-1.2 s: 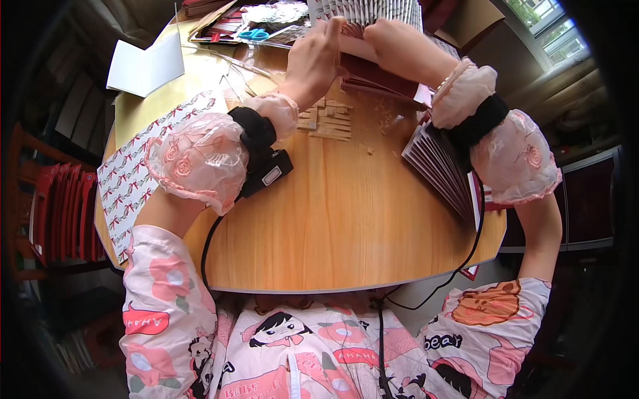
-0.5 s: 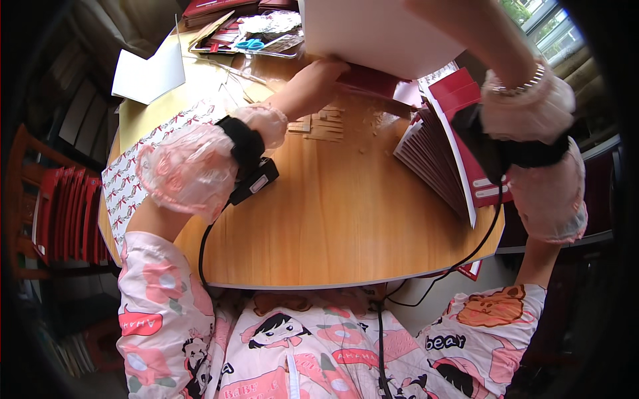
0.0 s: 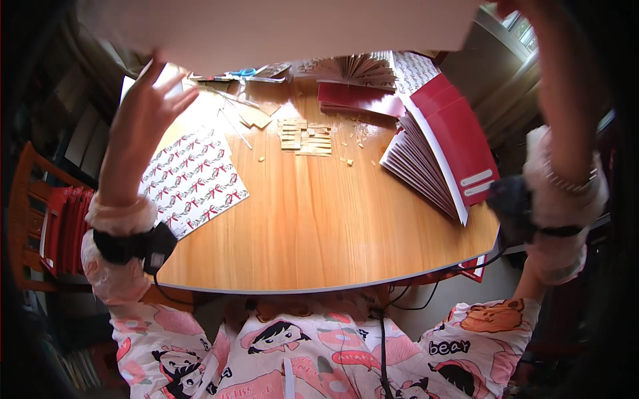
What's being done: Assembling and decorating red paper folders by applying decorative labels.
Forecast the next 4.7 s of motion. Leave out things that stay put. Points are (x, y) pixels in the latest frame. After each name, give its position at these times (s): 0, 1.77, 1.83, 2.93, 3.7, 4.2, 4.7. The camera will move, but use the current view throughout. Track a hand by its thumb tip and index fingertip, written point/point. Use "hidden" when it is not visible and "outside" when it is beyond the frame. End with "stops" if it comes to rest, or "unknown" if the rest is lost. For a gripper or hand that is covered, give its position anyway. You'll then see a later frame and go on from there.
red paper folder with white inside: (290, 25) (289, 197) (284, 198) (307, 182) (303, 210) (282, 216) (281, 215)
flat red folder sheet with To/From labels: (290, 25) (293, 214) (288, 214) (278, 211) stops
left hand: (152, 65)/(177, 63) (262, 281)/(282, 237) (261, 270)/(285, 230) (288, 331)/(303, 312) (290, 267)/(324, 217) (281, 273)/(269, 185) (278, 267)/(279, 187)
right hand: (495, 67)/(469, 54) (362, 256)/(348, 231) (361, 251)/(348, 227) (392, 153)/(377, 141) (352, 225)/(326, 177) (334, 250)/(311, 196) (348, 242)/(318, 176)

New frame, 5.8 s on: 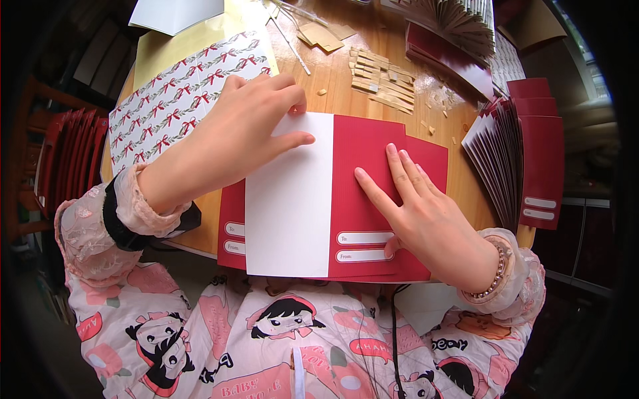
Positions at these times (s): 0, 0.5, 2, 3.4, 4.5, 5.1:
red paper folder with white inside: (327, 195) (326, 193) (369, 196) (376, 199) stops
left hand: (304, 139)/(295, 116) (303, 124)/(297, 107) (356, 243)/(391, 166) (361, 180)/(370, 79) (366, 185)/(372, 85) (363, 189)/(366, 85)

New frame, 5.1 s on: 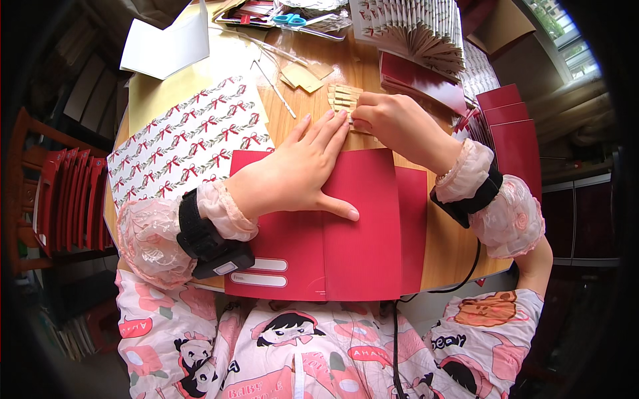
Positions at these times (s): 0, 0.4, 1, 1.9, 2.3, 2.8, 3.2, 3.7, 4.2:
red paper folder with white inside: (361, 224) (361, 224) (361, 224) (360, 224) (354, 257) stops
small white adhesive piece: (352, 124) (353, 124) (359, 142) (372, 177) (382, 177) (377, 185) (383, 190) (383, 197) (380, 195)
left hand: (350, 215)/(343, 119) (350, 213)/(344, 119) (348, 211)/(344, 119) (352, 204)/(354, 123) (378, 187)/(377, 183) (368, 188)/(370, 185) (364, 197)/(371, 188) (356, 212)/(368, 195) (360, 216)/(374, 201)
right hand: (365, 124)/(365, 122) (367, 121)/(365, 118) (356, 109)/(361, 105) (387, 184)/(389, 173) (400, 196)/(397, 176) (392, 188)/(394, 170) (392, 187)/(383, 189) (391, 190)/(379, 203) (389, 190)/(377, 204)

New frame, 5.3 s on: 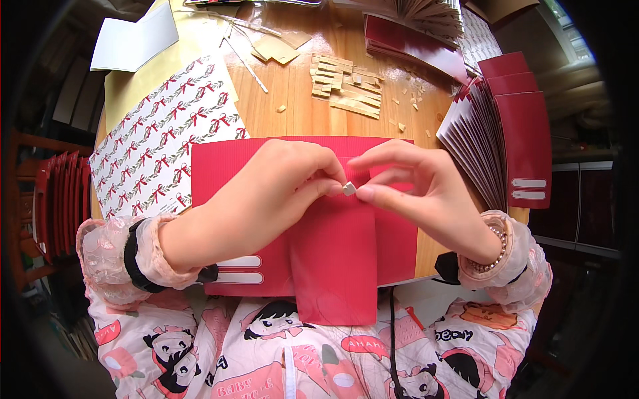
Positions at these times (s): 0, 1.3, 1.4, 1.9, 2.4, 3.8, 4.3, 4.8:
small white adhesive piece: (349, 189) (356, 183) (356, 182) (360, 177) (371, 174) (357, 199) stops
small tan-backed adhesive piece: hidden hidden hidden (352, 174) (334, 141) hidden hidden hidden
bunch of tan adhesive strips: (345, 86) (345, 86) (345, 86) (345, 86) (345, 86) (345, 86) (359, 85) (349, 90)
left hand: (332, 191)/(335, 183) (347, 182)/(350, 186) (347, 180)/(352, 185) (340, 173)/(347, 176) (323, 145)/(333, 153) (339, 89)/(338, 84) (330, 103)/(336, 100) (326, 103)/(323, 95)
right hand: (364, 192)/(354, 170) (365, 176)/(358, 178) (364, 176)/(359, 178) (370, 173)/(362, 176) (379, 170)/(371, 174) (363, 195)/(364, 199) (367, 195)/(366, 198) (368, 194)/(367, 196)

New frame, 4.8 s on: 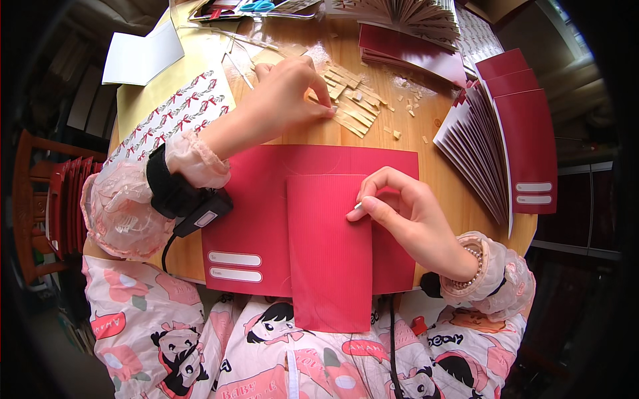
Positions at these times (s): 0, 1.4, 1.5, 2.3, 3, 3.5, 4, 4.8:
red paper folder with white inside: (329, 252) (334, 251) (333, 252) (341, 259) (341, 259) (341, 259) (341, 259) (337, 251)
small white adhesive piece: (357, 205) (351, 212) (347, 217) (351, 220) (343, 213) (341, 221) (345, 217) (343, 208)
left hand: (326, 113)/(323, 105) (321, 227)/(332, 194) (326, 230)/(336, 201) (337, 230)/(335, 230) (333, 220)/(333, 214) (334, 222)/(331, 211) (328, 218)/(328, 210) (318, 243)/(328, 191)
right hand: (363, 201)/(363, 203) (360, 209)/(358, 206) (359, 213)/(356, 210) (362, 224)/(357, 214) (365, 234)/(361, 214) (372, 242)/(355, 222) (363, 231)/(360, 217) (356, 216)/(359, 209)

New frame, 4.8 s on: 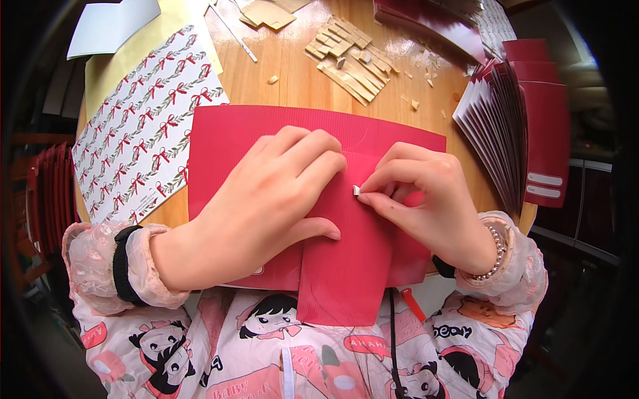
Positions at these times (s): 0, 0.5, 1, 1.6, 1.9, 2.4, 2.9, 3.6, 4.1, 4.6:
red paper folder with white inside: (347, 240) (355, 241) (362, 239) stops
left hand: (324, 231)/(339, 168) (327, 231)/(349, 152) (330, 232)/(353, 152) (334, 232)/(358, 149) (333, 233)/(351, 164) (329, 236)/(341, 188) (331, 233)/(340, 181) (337, 220)/(339, 179) (345, 221)/(345, 182) (350, 218)/(349, 185)

